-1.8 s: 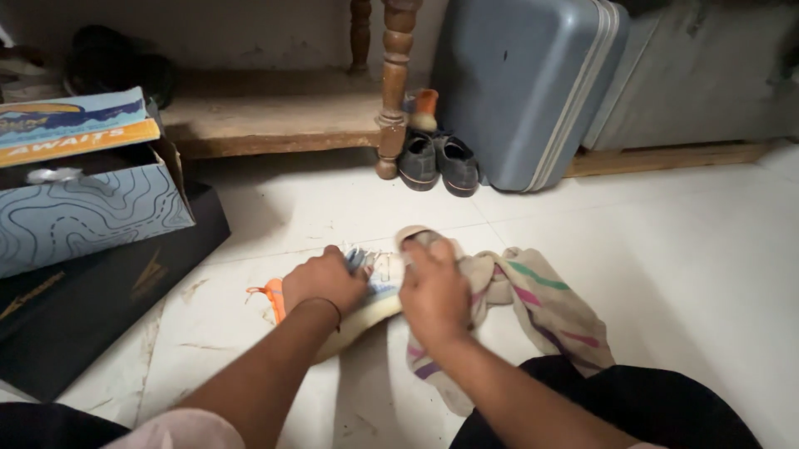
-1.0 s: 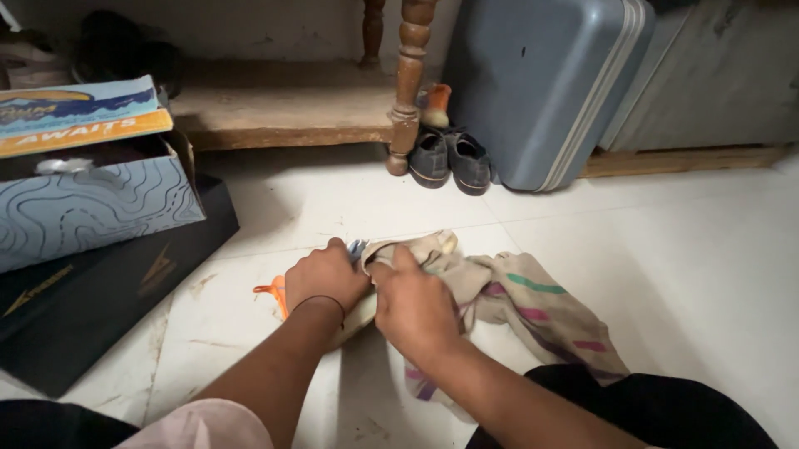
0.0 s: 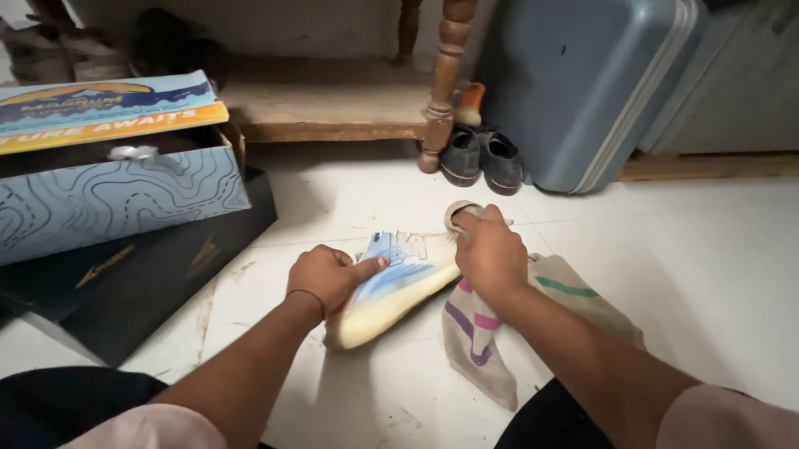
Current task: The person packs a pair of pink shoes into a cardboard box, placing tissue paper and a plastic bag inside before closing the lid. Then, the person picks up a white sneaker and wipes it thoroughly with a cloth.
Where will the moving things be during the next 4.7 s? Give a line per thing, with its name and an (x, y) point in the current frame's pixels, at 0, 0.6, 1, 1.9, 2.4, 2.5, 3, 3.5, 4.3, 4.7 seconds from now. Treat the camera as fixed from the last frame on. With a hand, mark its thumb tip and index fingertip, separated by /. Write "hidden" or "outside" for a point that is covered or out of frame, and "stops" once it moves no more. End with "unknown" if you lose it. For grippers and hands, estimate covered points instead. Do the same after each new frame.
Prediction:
white sneaker with orange heel: (393, 282) (390, 279) (399, 276) (408, 228) (405, 259) (403, 257) (391, 247) (404, 249) (408, 270) (409, 262)
beige striped cloth: (518, 312) (498, 331) (492, 323) (497, 287) (495, 309) (507, 314) (530, 312) (530, 324) (536, 310) (546, 310)
left hand: (388, 264)/(355, 297) (354, 268)/(352, 286) (376, 230)/(369, 268) (423, 170)/(417, 192) (444, 240)/(453, 233) (457, 225)/(457, 221) (438, 216)/(438, 217) (451, 250)/(444, 237) (309, 237)/(344, 255) (386, 250)/(338, 234)
right hand: (463, 238)/(454, 222) (386, 289)/(372, 272) (413, 253)/(408, 236) (431, 217)/(427, 190) (468, 258)/(461, 237) (474, 261)/(467, 242) (466, 325)/(462, 305) (510, 279)/(510, 267) (499, 232)/(503, 210) (461, 259)/(455, 238)

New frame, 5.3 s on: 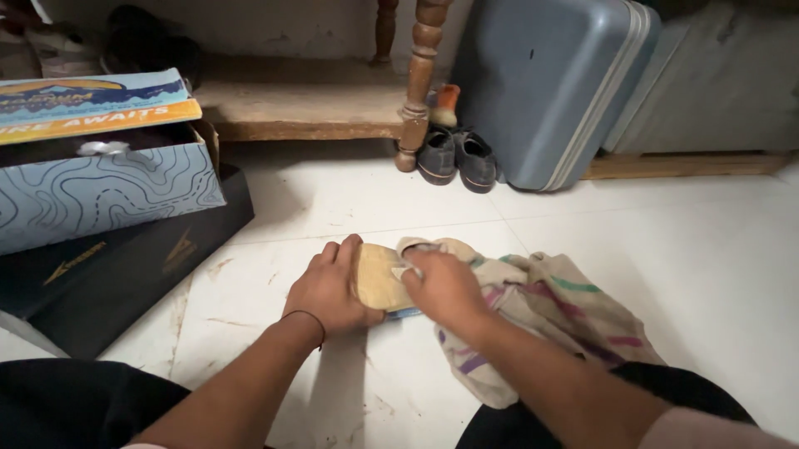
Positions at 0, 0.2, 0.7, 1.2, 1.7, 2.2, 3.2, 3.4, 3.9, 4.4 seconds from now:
white sneaker with orange heel: (393, 277) (394, 279) (399, 274) (397, 273) (402, 272) stops
beige striped cloth: (524, 314) (522, 314) (529, 322) (513, 317) (515, 323) (505, 333) (502, 332) (498, 333) (503, 344) (480, 343)
right hand: (409, 272)/(409, 264) (418, 291)/(405, 276) (428, 288)/(418, 266) (407, 266)/(410, 242) (396, 278)/(383, 256) (463, 266)/(462, 240) (480, 260)/(484, 243) (464, 254)/(471, 241) (415, 269)/(423, 246) (398, 275)/(393, 247)

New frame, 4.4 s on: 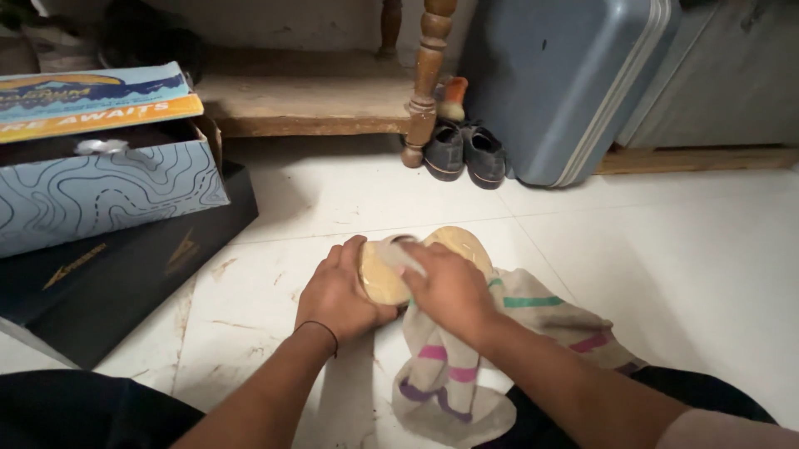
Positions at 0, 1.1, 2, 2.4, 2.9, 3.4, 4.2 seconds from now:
white sneaker with orange heel: (412, 267) (421, 270) (434, 270) (409, 271) (404, 272) (404, 284) (406, 282)
beige striped cloth: (487, 343) (494, 350) (511, 336) (507, 327) (502, 330) (469, 316) (501, 333)
left hand: (393, 310)/(358, 238) (409, 314)/(364, 251) (415, 314)/(380, 247) (393, 302)/(347, 253) (387, 297)/(342, 256) (378, 265)/(361, 289) (386, 256)/(384, 311)
right hand: (401, 273)/(397, 243) (469, 268)/(474, 240) (479, 255)/(457, 225) (516, 256)/(508, 241) (478, 257)/(471, 242) (472, 215)/(460, 196) (429, 259)/(418, 232)

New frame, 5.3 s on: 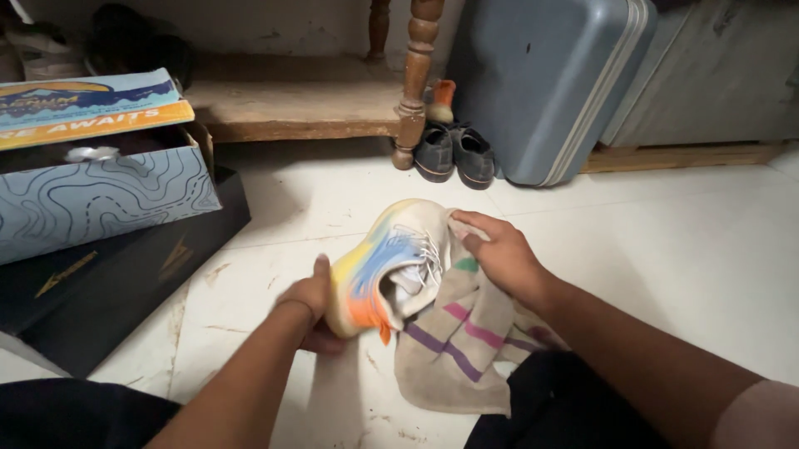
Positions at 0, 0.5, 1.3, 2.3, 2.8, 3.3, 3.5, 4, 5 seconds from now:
white sneaker with orange heel: (390, 266) (376, 277) (370, 319) (379, 296) (380, 297) (384, 299) (381, 308) (384, 308) (389, 311)
beige striped cloth: (464, 324) (465, 334) (473, 343) (473, 353) (461, 332) (466, 343) (455, 339) (458, 331) (455, 326)
left hand: (325, 255)/(336, 305) (358, 279)/(354, 263) (347, 285)/(343, 289) (347, 276)/(352, 260) (354, 278)/(355, 262) (352, 282)/(355, 263) (354, 286)/(355, 269) (357, 285)/(359, 270) (366, 292)/(367, 290)
right hand: (463, 238)/(452, 216) (427, 257)/(415, 232) (394, 284)/(380, 275) (428, 319)/(407, 267) (425, 254)/(419, 221) (425, 289)/(397, 269) (430, 275)/(395, 266) (402, 265)/(385, 242) (387, 268)/(361, 265)

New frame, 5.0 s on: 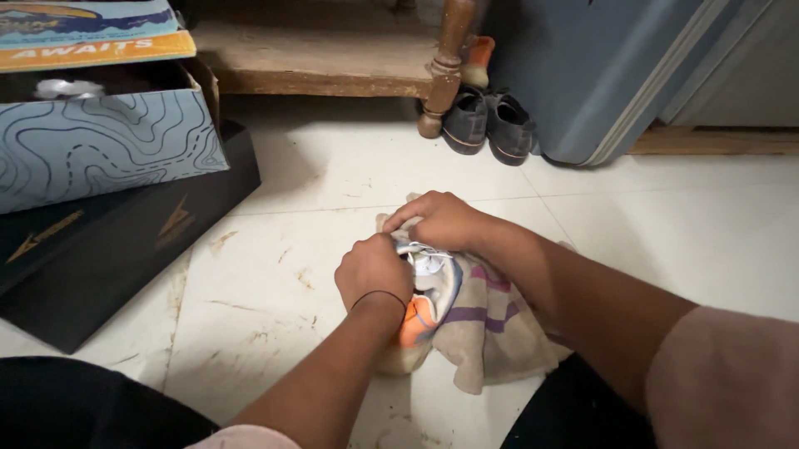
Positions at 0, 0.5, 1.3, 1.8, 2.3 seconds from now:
white sneaker with orange heel: (418, 284) (427, 274) (403, 251) (401, 249) (362, 219)
beige striped cloth: (489, 306) (504, 301) (524, 330) (536, 332) (523, 313)
left hand: (395, 262)/(394, 258) (394, 261)/(391, 258) (384, 250)/(359, 239) (394, 252)/(355, 250) (398, 258)/(406, 214)
right hand: (417, 236)/(389, 230) (445, 227)/(461, 191) (451, 235)/(433, 251) (456, 278)/(468, 244) (490, 254)/(488, 224)

